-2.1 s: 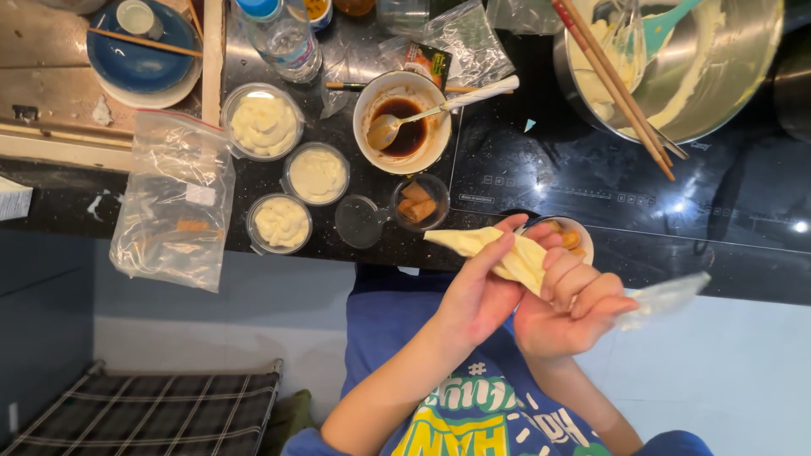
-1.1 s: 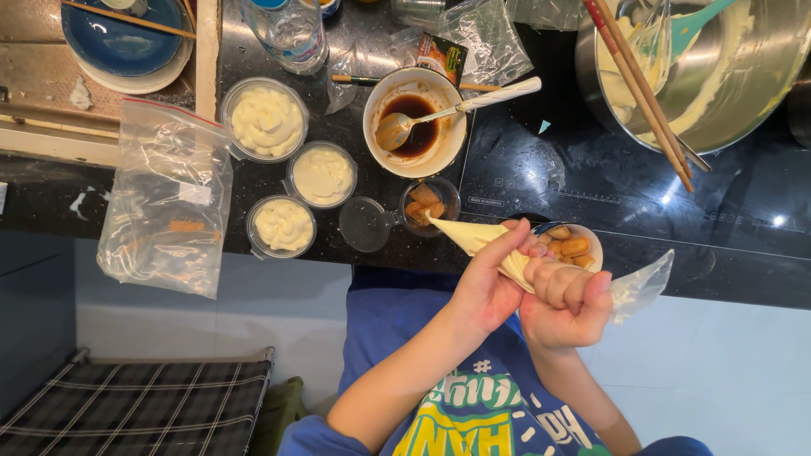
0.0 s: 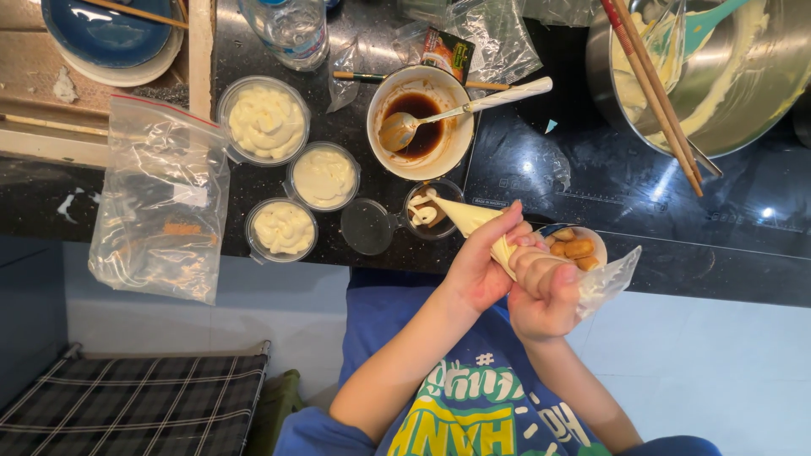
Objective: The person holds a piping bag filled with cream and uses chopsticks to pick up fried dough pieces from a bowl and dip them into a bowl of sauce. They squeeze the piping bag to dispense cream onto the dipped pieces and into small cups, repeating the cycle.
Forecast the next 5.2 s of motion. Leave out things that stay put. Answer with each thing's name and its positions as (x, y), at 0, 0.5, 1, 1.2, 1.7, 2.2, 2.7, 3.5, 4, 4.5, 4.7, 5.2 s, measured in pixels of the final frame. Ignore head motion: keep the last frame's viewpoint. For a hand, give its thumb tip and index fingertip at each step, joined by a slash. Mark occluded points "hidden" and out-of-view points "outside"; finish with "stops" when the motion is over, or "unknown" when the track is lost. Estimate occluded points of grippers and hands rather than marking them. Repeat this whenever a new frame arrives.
cream-filled piping bag: (502, 248) (502, 248) (509, 259) (506, 262) (497, 267) (497, 253) (496, 261) (482, 259) (488, 269) (493, 276) (478, 290) (440, 287)
left hand: (514, 206)/(508, 224) (511, 203)/(503, 231) (519, 212)/(514, 244) (515, 218)/(510, 249) (503, 218)/(498, 250) (504, 206)/(497, 239) (504, 218)/(498, 249) (486, 211)/(483, 247) (490, 221)/(489, 255) (514, 244)/(510, 249) (501, 251)/(493, 257) (454, 274)/(438, 283)
right hand: (564, 267)/(549, 300) (549, 269)/(539, 303) (553, 272)/(539, 302) (548, 276)/(535, 306) (537, 276)/(525, 303) (531, 263)/(518, 290) (534, 274)/(517, 292) (514, 272)/(502, 295) (528, 281)/(518, 307) (522, 338)/(514, 343) (534, 385)/(509, 351) (581, 196)/(576, 191)

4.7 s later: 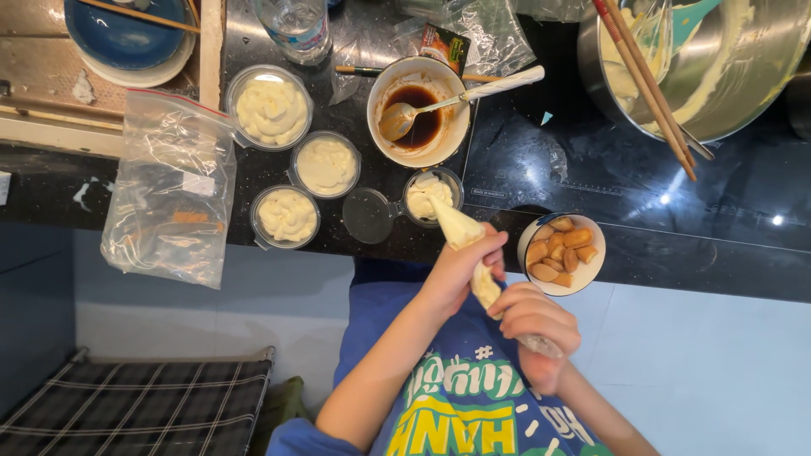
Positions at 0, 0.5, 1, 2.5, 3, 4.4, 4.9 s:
cream-filled piping bag: (479, 272) (442, 270) (468, 277) (474, 291) (435, 303) (393, 286) (397, 286)
pair of red-ended wooden chopsticks: (644, 81) (644, 81) (638, 48) (658, 325) (628, 232) (562, 112) (493, 203)
fried dough piece: hidden hidden hidden hidden (486, 178) (417, 130) (420, 133)
left hand: (502, 237)/(494, 244) (456, 257)/(439, 266) (486, 263)/(466, 275) (497, 274)/(485, 288) (456, 281)/(440, 295) (416, 267)/(398, 283) (418, 264)/(400, 281)
right hand: (535, 357)/(511, 330) (576, 174)/(571, 170) (632, 87)/(650, 84) (607, 308)/(607, 293) (599, 207)/(591, 188) (508, 101)/(504, 101) (454, 194)/(449, 176)

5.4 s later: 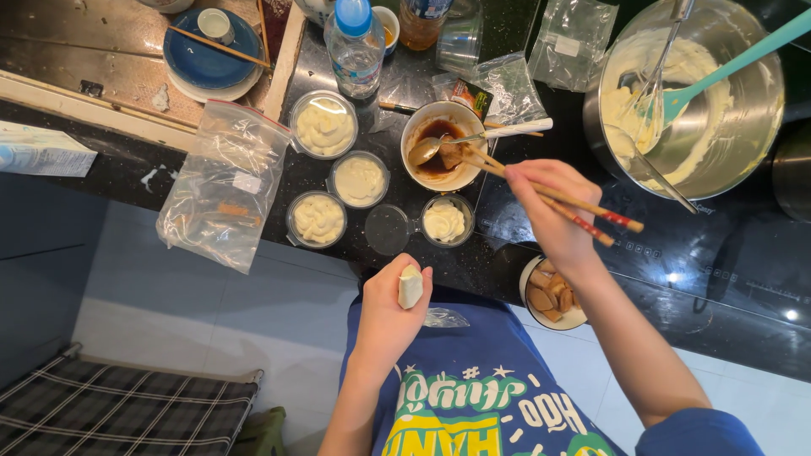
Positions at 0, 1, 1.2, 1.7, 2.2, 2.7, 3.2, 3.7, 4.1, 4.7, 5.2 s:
cream-filled piping bag: (409, 288) (409, 289) (412, 290) (411, 292) (410, 295) (408, 298) (436, 296) (514, 301) (531, 308) (537, 312) (511, 310)
pair of red-ended wooden chopsticks: (547, 194) (532, 198) (524, 183) (562, 171) (563, 250) (538, 265) (656, 277) (721, 351) (653, 351) (676, 333) (721, 314)
fried dough piece: (452, 155) (453, 151) (449, 151) (452, 154) (451, 206) (437, 210) (450, 210) stops
left hand: (432, 270)/(414, 283) (432, 271)/(413, 285) (433, 272)/(414, 285) (433, 273)/(414, 286) (432, 278)/(413, 293) (429, 279)/(411, 295) (459, 281)/(441, 292) (534, 293)/(516, 299) (551, 299)/(535, 304) (557, 302)/(541, 309) (532, 296)/(515, 305)
right hand: (511, 173)/(511, 167) (502, 180)/(493, 160) (492, 168)/(488, 148) (530, 153)/(525, 138) (527, 246)/(515, 227) (505, 259)/(492, 242) (633, 257)/(619, 260) (671, 318)/(664, 314) (613, 338)/(620, 320) (634, 322)/(633, 312) (674, 290)/(670, 276)

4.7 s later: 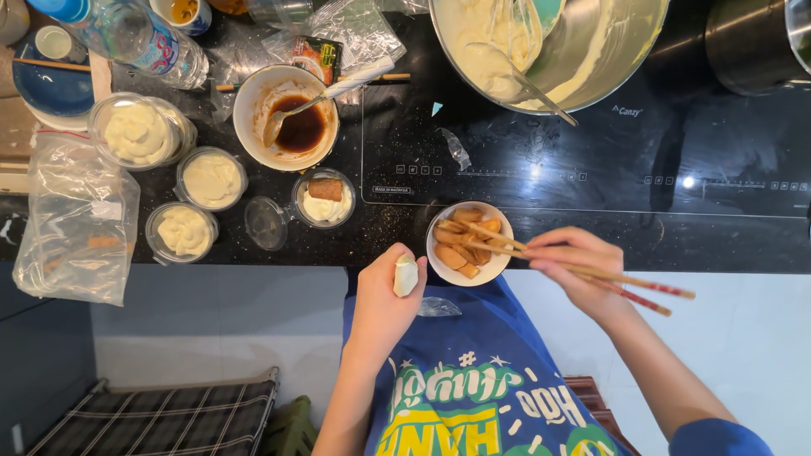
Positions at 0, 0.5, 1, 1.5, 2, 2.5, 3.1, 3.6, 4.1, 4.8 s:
cream-filled piping bag: (404, 276) (369, 280) (278, 287) (258, 279) (254, 277) (252, 279) (248, 281) (248, 282) (248, 282) (255, 284)
pair of red-ended wooden chopsticks: (577, 267) (602, 239) (351, 169) (358, 153) (369, 116) (328, 169) (356, 146) (320, 169) (380, 145) (355, 248)
fried dough piece: hidden (463, 214) (304, 118) (307, 125) (309, 111) (300, 121) (293, 120) (298, 109) (315, 112) (304, 183)
left hand: (426, 261)/(409, 272) (391, 261)/(374, 274) (294, 267)/(279, 282) (273, 259)/(258, 276) (269, 256)/(255, 273) (267, 256)/(255, 275) (264, 258)/(251, 277) (263, 260)/(250, 279) (265, 261)/(252, 280) (272, 263)/(257, 279)
right hand: (534, 263)/(529, 252) (554, 221)/(547, 206) (323, 163)/(308, 145) (325, 157)/(317, 143) (333, 109)/(334, 104) (295, 166)/(288, 147) (325, 130)/(322, 128) (293, 160)/(284, 141) (349, 128)/(343, 108) (342, 254)/(307, 237)

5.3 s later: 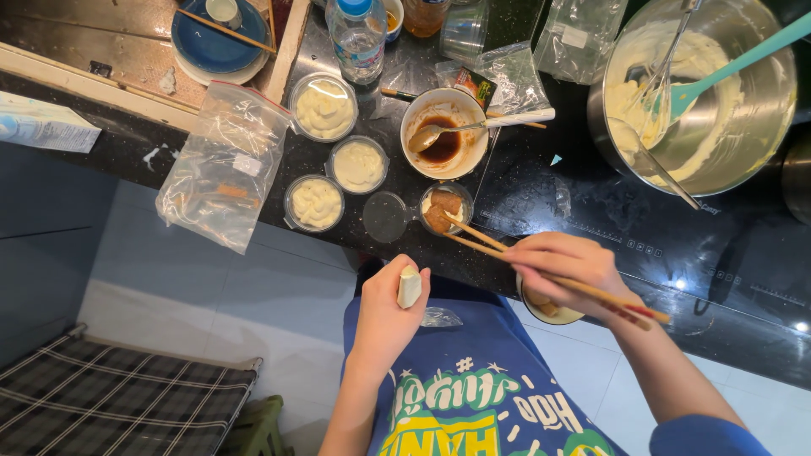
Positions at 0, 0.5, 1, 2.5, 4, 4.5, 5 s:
cream-filled piping bag: (409, 288) (408, 288) (410, 286) (481, 287) (415, 278) stops
pair of red-ended wooden chopsticks: (555, 272) (542, 273) (544, 270) (694, 315) (555, 166) (539, 186) (516, 202)
left hand: (429, 271)/(411, 284) (430, 270)/(411, 282) (431, 269)/(414, 282) (503, 274)/(484, 282) (437, 261)/(419, 274) stops
right hand: (519, 271)/(512, 257) (508, 275)/(498, 256) (510, 270)/(501, 252) (649, 296)/(646, 276) (523, 154)/(522, 145) (508, 172)/(509, 164) (485, 187)/(484, 171)

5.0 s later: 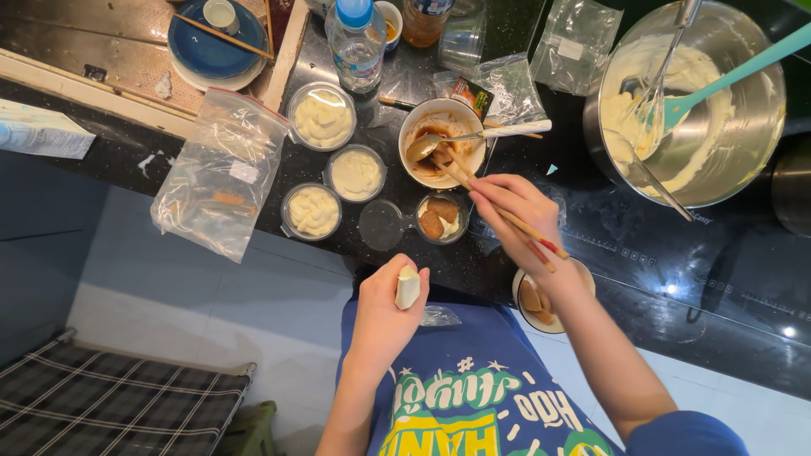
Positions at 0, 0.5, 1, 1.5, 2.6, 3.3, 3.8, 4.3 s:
pair of red-ended wooden chopsticks: (504, 213) (506, 211) (543, 191) (505, 211) (591, 205) (535, 157) (545, 159) (546, 157)
fried dough piece: (441, 156) (449, 148) (445, 152) (449, 139) (458, 192) (448, 224) (448, 227) (442, 224)
right hand: (474, 197)/(473, 182) (479, 202)/(477, 185) (516, 171)/(514, 168) (474, 202)/(478, 187) (565, 194)/(559, 177) (510, 174)/(493, 162) (520, 166)/(500, 158) (515, 160)/(499, 152)

